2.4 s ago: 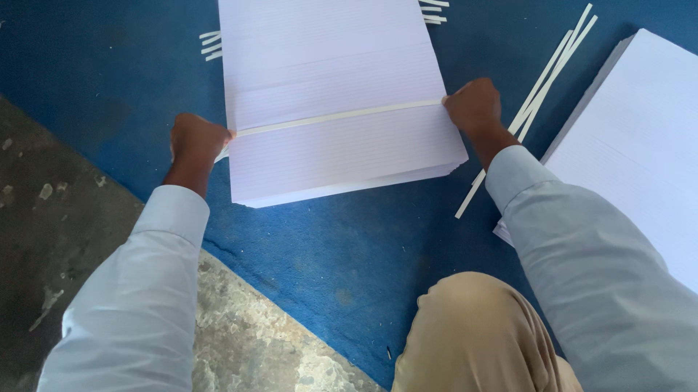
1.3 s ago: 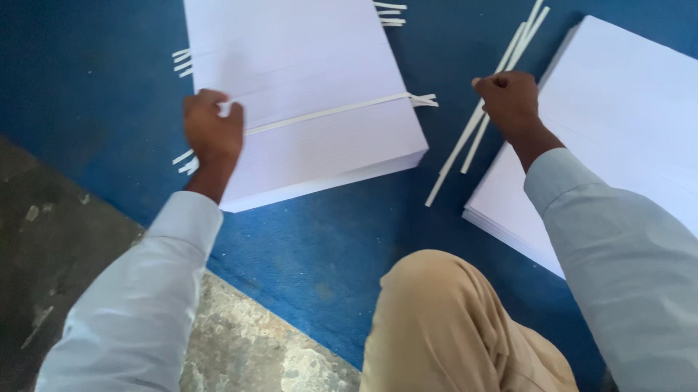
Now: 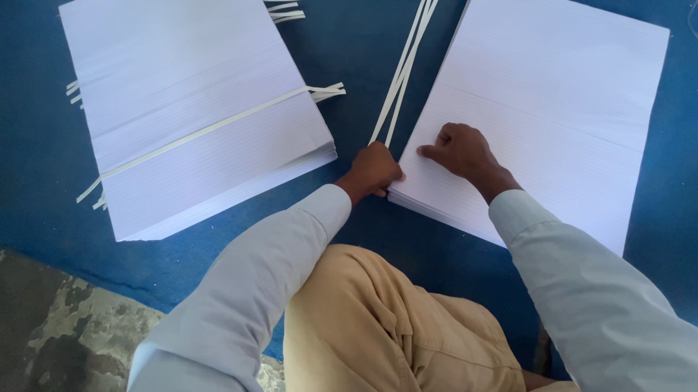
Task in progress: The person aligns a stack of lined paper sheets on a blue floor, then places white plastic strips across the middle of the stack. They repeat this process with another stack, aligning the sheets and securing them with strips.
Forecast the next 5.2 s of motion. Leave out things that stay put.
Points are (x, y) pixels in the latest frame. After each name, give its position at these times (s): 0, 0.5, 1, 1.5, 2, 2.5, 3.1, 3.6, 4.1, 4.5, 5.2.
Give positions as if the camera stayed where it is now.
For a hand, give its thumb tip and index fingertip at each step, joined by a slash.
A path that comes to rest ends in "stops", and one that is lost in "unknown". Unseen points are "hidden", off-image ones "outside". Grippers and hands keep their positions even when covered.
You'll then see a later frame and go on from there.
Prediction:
white plastic strip: (398, 71) (398, 71) (398, 71) (398, 71) (427, 91) (433, 94) (342, 69) (240, 37) (194, 32) (211, 20) (196, 19)
left hand: (405, 176)/(392, 173) (384, 162)/(369, 153) (367, 179)/(354, 164) (376, 183)/(362, 169) (371, 178)/(366, 174) (389, 166)/(389, 171) (264, 117)/(266, 124) (92, 101)/(94, 104) (28, 75)/(33, 77) (137, 65)/(120, 48) (175, 66)/(139, 39)
right hand: (422, 154)/(441, 155) (419, 156)/(441, 153) (419, 160)/(441, 154) (422, 163)/(445, 158) (426, 164)/(447, 164) (441, 135)/(448, 161) (392, 40)/(388, 43) outside outside outside (255, 13)/outside

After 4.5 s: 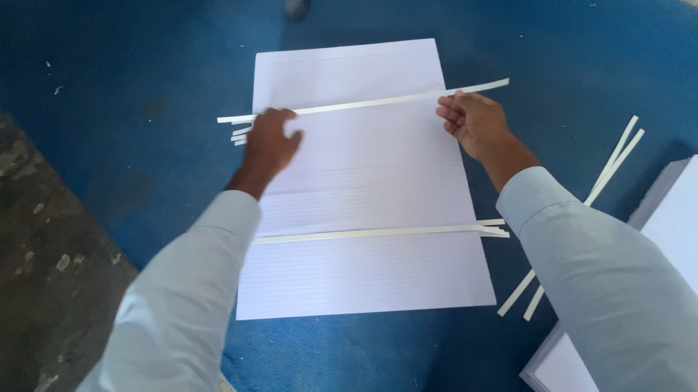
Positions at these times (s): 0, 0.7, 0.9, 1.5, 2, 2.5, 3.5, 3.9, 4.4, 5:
white plastic strip: (365, 103) (359, 99) (357, 98) (348, 94) (339, 90) (340, 92) (348, 89) stops
left hand: (299, 134)/(290, 114) (332, 145)/(308, 111) (330, 143)/(309, 107) (323, 140)/(300, 101) (320, 138)/(305, 97) (323, 137)/(308, 99) (306, 111)/(277, 100) (306, 109)/(277, 98) (308, 111)/(261, 93) (309, 113)/(261, 95)
right hand: (459, 94)/(450, 96) (426, 126)/(433, 103) (418, 130)/(429, 108) (423, 128)/(433, 107) (419, 129)/(432, 103) (422, 131)/(438, 89) (420, 131)/(443, 89) (419, 130)/(440, 89) (423, 129)/(449, 80) (423, 133)/(453, 87)

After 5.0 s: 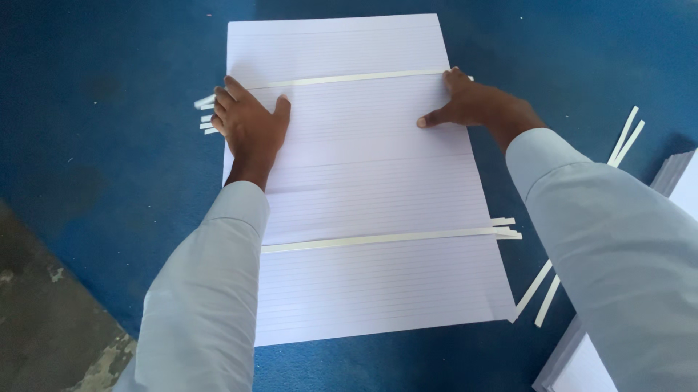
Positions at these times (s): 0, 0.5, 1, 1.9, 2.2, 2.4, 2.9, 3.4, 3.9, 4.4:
stack of lined paper sheets: (684, 191) (684, 191) (684, 191) (684, 191) (684, 191) (684, 191) (684, 191) (684, 191) (684, 191) outside
left hand: (284, 103)/(222, 80) (296, 108)/(259, 69) (377, 181)/(372, 168) (366, 167)/(362, 159) (365, 171)/(356, 134) (435, 187)/(430, 144) (649, 357)/(643, 313) outside outside outside
right hand: (421, 127)/(452, 73) (418, 129)/(461, 68) (417, 129)/(459, 72) (556, 201)/(552, 197) (657, 299)/(643, 289) (694, 352)/(686, 341) outside outside outside outside

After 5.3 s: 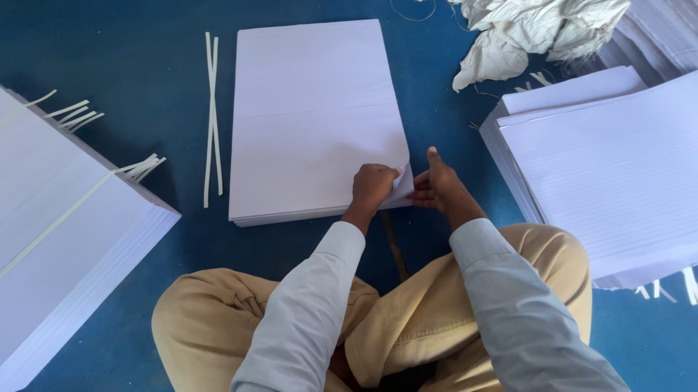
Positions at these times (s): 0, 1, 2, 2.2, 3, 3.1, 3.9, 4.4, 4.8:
left hand: (400, 169)/(397, 181) (381, 203)/(384, 192) (383, 205)/(380, 191) (375, 196)/(366, 186) (230, 191)/(231, 189) (229, 192)/(233, 190) (234, 192)/(238, 191) (239, 194)/(236, 192) (245, 194)/(233, 187)
right hand: (434, 148)/(413, 182) (407, 184)/(412, 186) (405, 190)/(414, 194) (407, 188)/(415, 190) (407, 206)/(417, 186) (406, 205)/(415, 186) (408, 203)/(418, 185) (412, 185)/(418, 187) (411, 184)/(418, 184)

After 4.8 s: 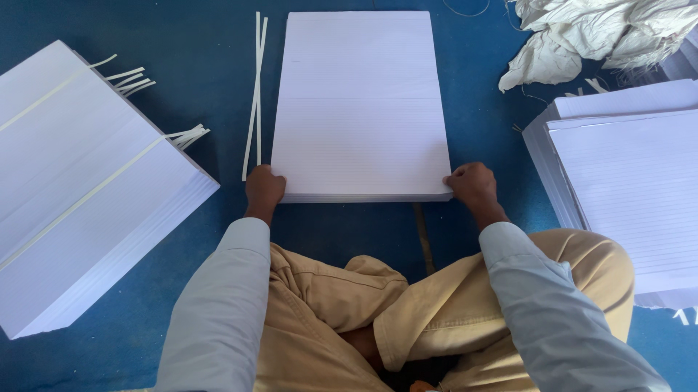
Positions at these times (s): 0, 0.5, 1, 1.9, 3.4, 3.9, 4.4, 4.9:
left hand: (280, 176)/(268, 169) (281, 177)/(273, 172) (326, 160)/(319, 149) (432, 161)/(425, 170) (422, 155)/(421, 158) (419, 133)/(411, 132) (409, 116)/(415, 122) (395, 106)/(409, 116)
right hand: (445, 180)/(452, 181) (445, 178)/(451, 176) (466, 142)/(449, 166) (479, 136)/(442, 165) (445, 180)/(443, 199) (448, 175)/(451, 197) (436, 162)/(449, 164) (427, 191)/(440, 197)

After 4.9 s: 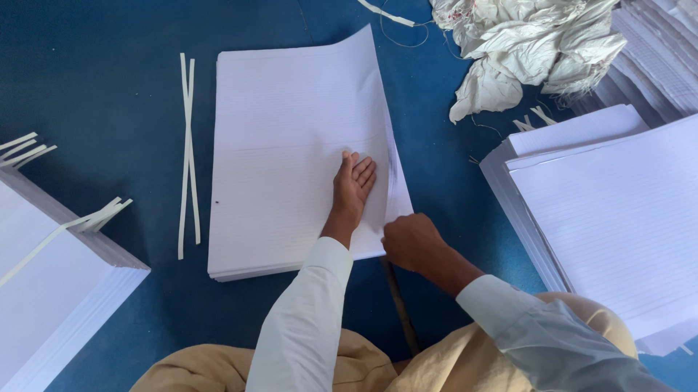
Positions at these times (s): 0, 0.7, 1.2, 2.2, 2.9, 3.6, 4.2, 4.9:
left hand: (344, 153)/(356, 156) (330, 145)/(349, 146) (323, 143)/(345, 144) (366, 147)/(361, 143) (357, 152)/(336, 132) (370, 151)/(361, 142) (368, 155)/(358, 137) (374, 152)/(366, 141)
right hand: (386, 244)/(400, 248) (399, 253)/(407, 254) (402, 261)/(404, 260) stops

